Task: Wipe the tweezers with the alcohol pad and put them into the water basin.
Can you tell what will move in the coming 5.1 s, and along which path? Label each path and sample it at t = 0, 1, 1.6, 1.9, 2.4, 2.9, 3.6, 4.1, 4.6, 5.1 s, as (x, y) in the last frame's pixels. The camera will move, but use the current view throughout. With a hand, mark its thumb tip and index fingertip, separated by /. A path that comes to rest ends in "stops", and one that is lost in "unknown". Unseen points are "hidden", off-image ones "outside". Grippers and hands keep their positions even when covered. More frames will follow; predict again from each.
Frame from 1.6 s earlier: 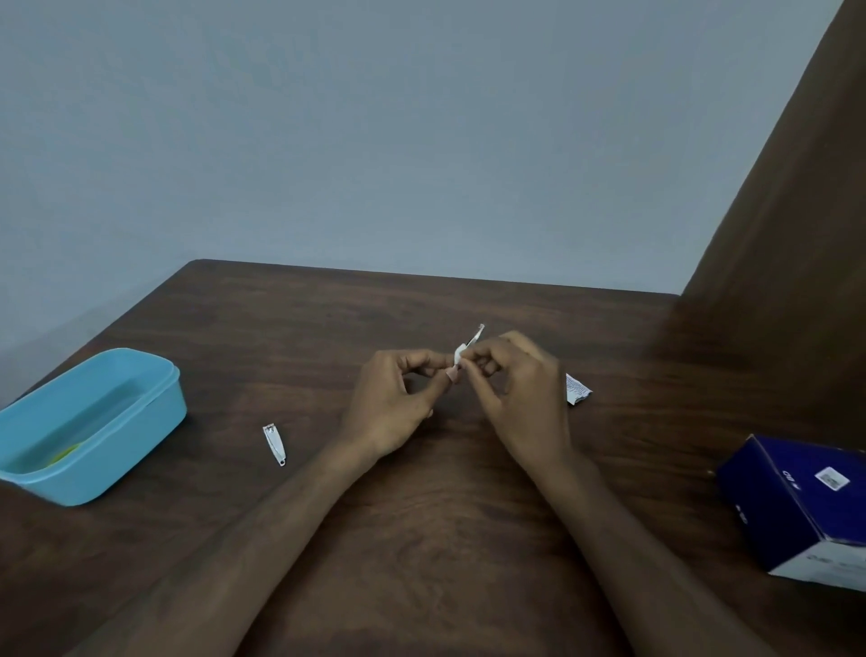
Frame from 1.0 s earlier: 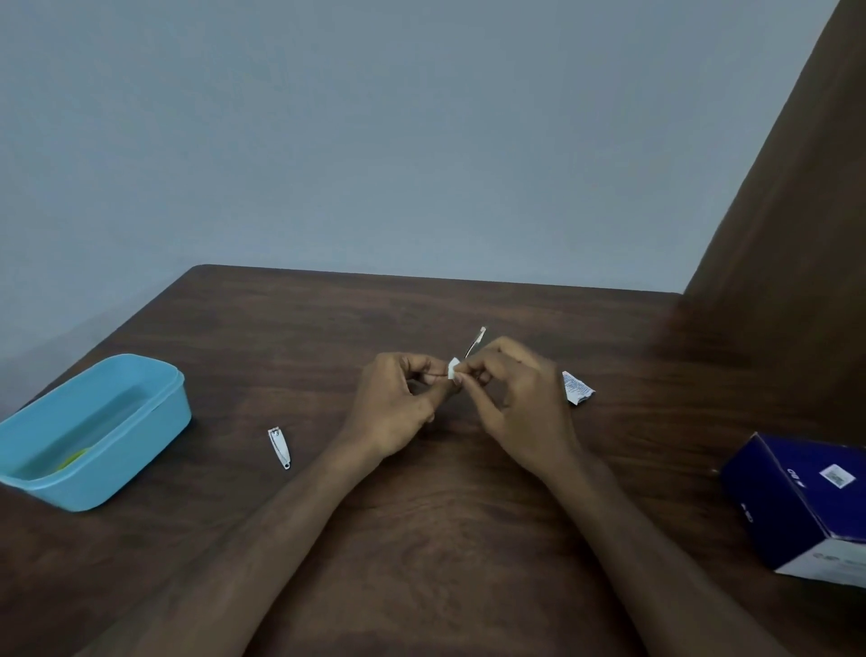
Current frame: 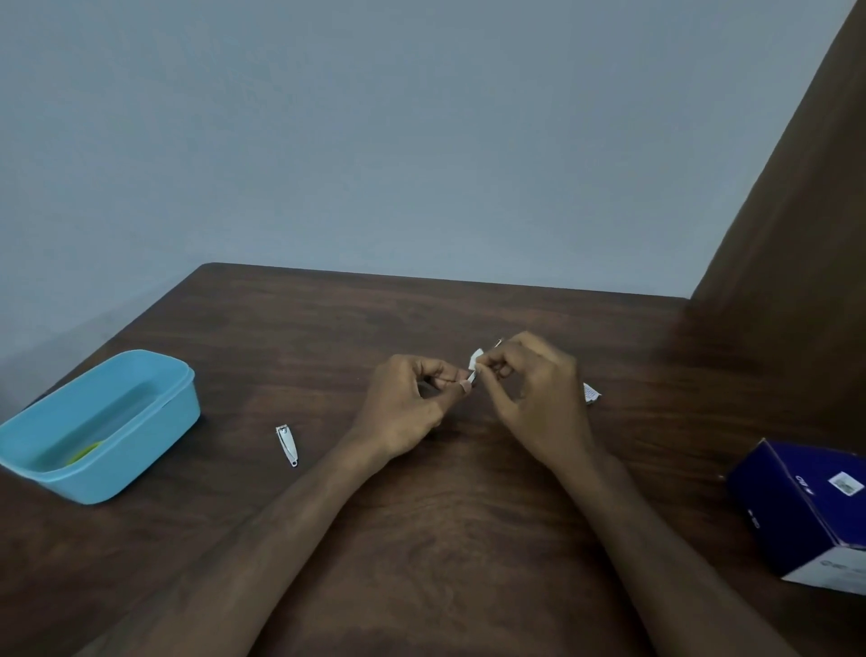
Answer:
metal tweezers: (478, 367) (468, 359) (445, 358) (436, 362) (443, 363) (434, 344) (435, 339) (442, 347) (441, 344) (455, 341)
white alcohol pad: (475, 359) (480, 368) (493, 333) (472, 390) (461, 374) (454, 368) (482, 347) (461, 367) (459, 375) (460, 365)
left hand: (465, 382)/(468, 384) (453, 342)/(445, 345) (419, 334)/(396, 324) (420, 335)/(393, 331) (424, 330)/(393, 329) (409, 315)/(384, 309) (430, 331)/(428, 331) (438, 337)/(438, 338) (434, 331)/(440, 332) (446, 346)/(460, 347)
right hand: (486, 360)/(490, 366) (483, 370)/(482, 366) (499, 336)/(503, 331) (479, 390)/(478, 392) (469, 375)/(471, 378) (461, 364)/(470, 373) (489, 345)/(493, 348) (464, 366)/(471, 373) (465, 369)/(469, 373) (466, 360)/(468, 369)

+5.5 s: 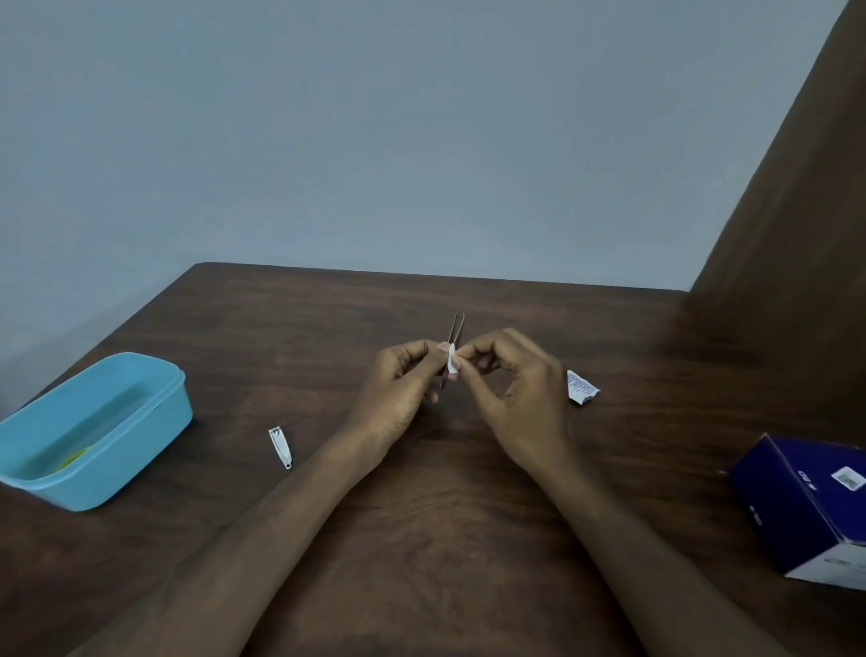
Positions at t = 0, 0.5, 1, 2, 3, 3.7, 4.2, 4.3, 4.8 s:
metal tweezers: (452, 348) (456, 362) (459, 373) (463, 369) (458, 365) (468, 370) (465, 365) stops
white alcohol pad: (452, 359) (468, 347) (468, 350) (510, 337) (480, 342) (496, 347) (503, 331) (490, 336) (479, 345)
left hand: (445, 346)/(454, 376) (451, 347)/(459, 381) (459, 355)/(467, 388) (457, 352)/(469, 385) (453, 349)/(468, 379) (462, 356)/(474, 388) (458, 352)/(467, 386) stops
right hand: (464, 357)/(466, 363) (476, 343)/(482, 355) (478, 346)/(488, 352) (521, 330)/(520, 338) (488, 342)/(489, 340) (501, 347)/(505, 339) (510, 333)/(515, 322) (498, 337)/(503, 329) (468, 355)/(486, 338)

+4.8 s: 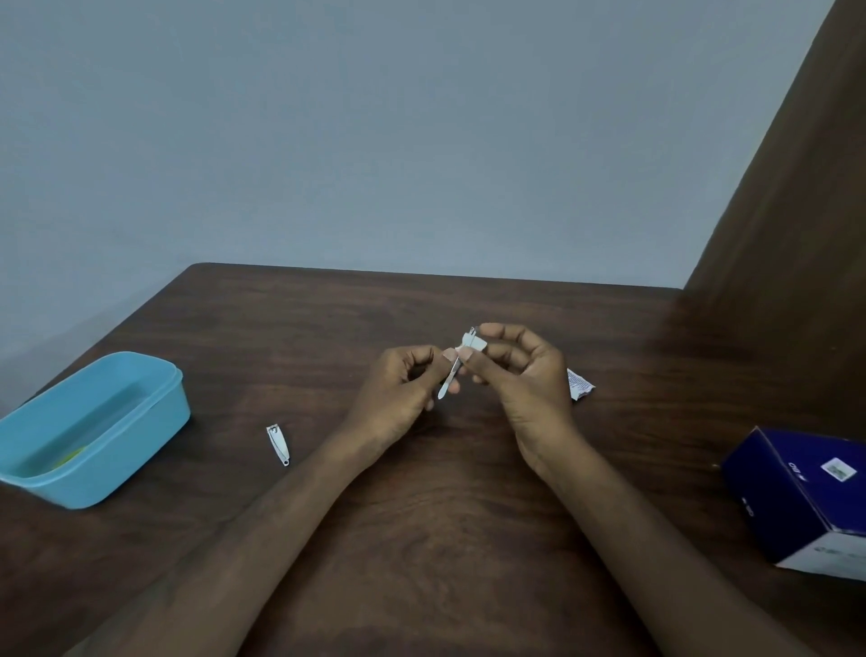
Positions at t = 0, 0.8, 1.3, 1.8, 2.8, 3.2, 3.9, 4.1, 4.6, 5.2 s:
metal tweezers: (456, 364) (472, 341) (472, 342) (473, 346) (456, 341) (448, 346) (454, 346) (467, 334) (455, 346) (449, 347)
white alcohol pad: (474, 343) (471, 342) (463, 355) (466, 363) (446, 349) (437, 336) (454, 354) (431, 340) (438, 332) (432, 333)
left hand: (449, 346)/(460, 380) (463, 362)/(464, 381) (464, 367)/(463, 390) (462, 355)/(460, 359) (435, 349)/(430, 348) (431, 335)/(431, 329) (452, 353)/(454, 354) (429, 336)/(430, 336) (413, 330)/(430, 326) (426, 337)/(428, 328)
right hand: (463, 352)/(481, 335) (477, 347)/(484, 343) (468, 362)/(470, 357) (462, 368)/(464, 369) (467, 360)/(463, 351) (457, 365)/(455, 361) (456, 367)/(456, 357) (469, 353)/(469, 341) (459, 362)/(454, 363) (454, 363)/(447, 365)

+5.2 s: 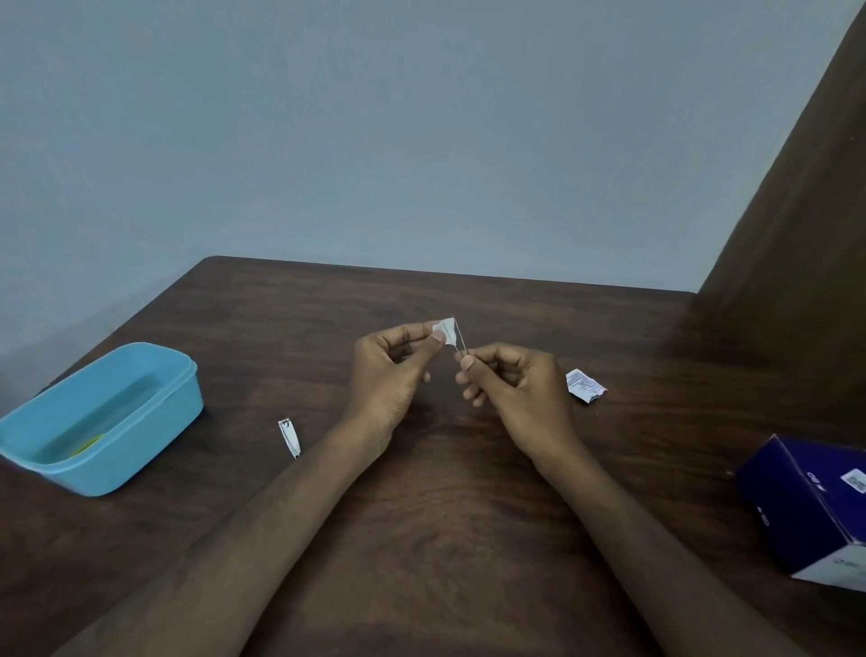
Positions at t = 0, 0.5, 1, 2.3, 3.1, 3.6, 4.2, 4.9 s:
metal tweezers: (461, 345) (479, 357) (487, 332) (475, 350) (474, 337) (473, 342) (462, 346) (473, 334)
white alcohol pad: (445, 331) (457, 328) (418, 311) (461, 325) (445, 327) (465, 338) (464, 347) (440, 329)
left hand: (439, 335)/(441, 326) (452, 332)/(456, 325) (413, 312)/(414, 310) (447, 339)/(450, 322) (433, 325)/(435, 321) (453, 337)/(456, 330) (462, 340)/(459, 346) (435, 323)/(436, 325)
right hand: (466, 362)/(460, 363) (472, 357)/(465, 364) (486, 342)/(477, 345) (481, 341)/(474, 373) (473, 349)/(463, 351) (466, 360)/(472, 358) (462, 373)/(461, 356) (466, 355)/(472, 341)

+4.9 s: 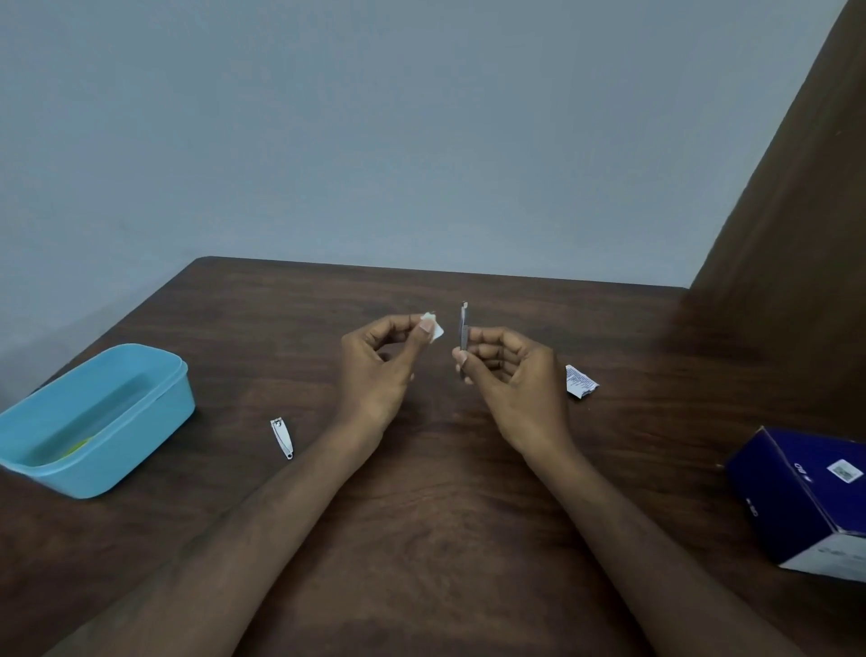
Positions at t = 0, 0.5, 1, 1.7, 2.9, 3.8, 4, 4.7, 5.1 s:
metal tweezers: (464, 332) (453, 344) (470, 355) (467, 354) (497, 325) (468, 344) (461, 343) (460, 343) (471, 348)
white alcohol pad: (432, 326) (449, 337) (463, 360) (460, 348) (449, 335) (451, 333) (451, 333) (458, 338) (423, 335)
left hand: (426, 321)/(428, 323) (447, 340)/(450, 342) (462, 356)/(457, 360) (456, 337)/(452, 344) (447, 340)/(443, 331) (442, 342)/(444, 335) (443, 341)/(446, 334) (445, 348)/(450, 348) (414, 334)/(417, 337)
right hand: (458, 352)/(464, 338) (457, 364)/(458, 354) (472, 349)/(471, 341) (471, 347)/(478, 347) (501, 326)/(518, 320) (465, 357)/(471, 337) (467, 352)/(467, 336) (463, 356)/(472, 362) (469, 356)/(472, 338)

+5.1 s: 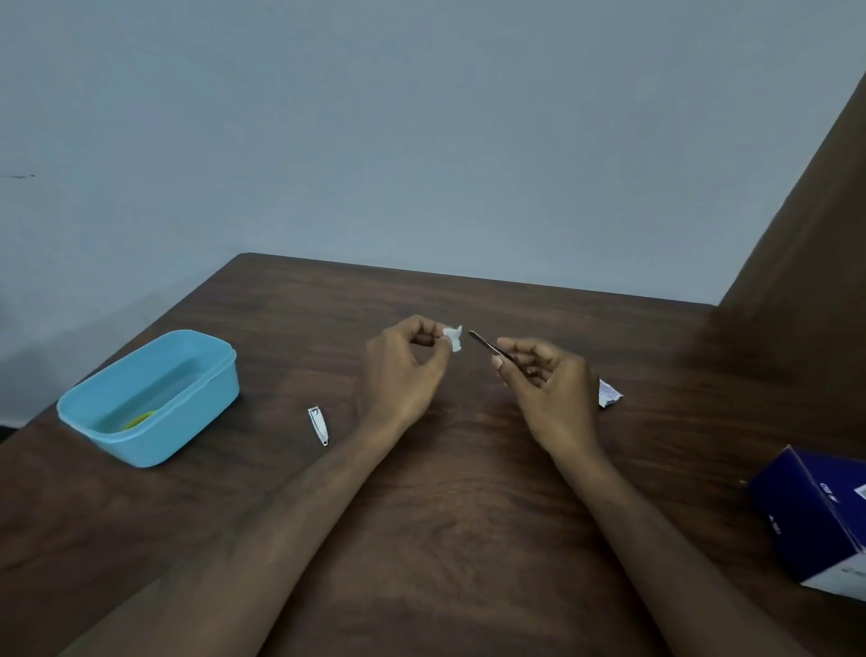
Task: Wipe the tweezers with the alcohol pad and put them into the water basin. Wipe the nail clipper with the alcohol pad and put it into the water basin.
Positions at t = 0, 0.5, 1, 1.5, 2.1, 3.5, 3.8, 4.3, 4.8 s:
metal tweezers: (498, 352) (452, 356) (180, 347) (168, 401) (168, 401) hidden hidden hidden hidden
white alcohol pad: (453, 337) (364, 351) (293, 394) (286, 393) (291, 392) (465, 343) (475, 344) (466, 347) (470, 350)
silver nail clipper: (318, 425) (318, 425) (318, 425) (318, 425) (310, 409) (465, 352) (472, 353) (468, 352) (479, 347)
left hand: (444, 336)/(447, 339) (356, 350)/(352, 347) (281, 392)/(279, 396) (271, 390)/(273, 390) (280, 385)/(276, 385) (458, 342)/(462, 338) (464, 347)/(468, 343) (459, 346)/(464, 345) (460, 349)/(466, 350)
right hand: (496, 359)/(500, 342) (453, 369)/(454, 359) (177, 350)/(161, 341) (148, 346)/(133, 350) (317, 413)/(319, 417) (474, 349)/(468, 348) (481, 344)/(476, 345) stops

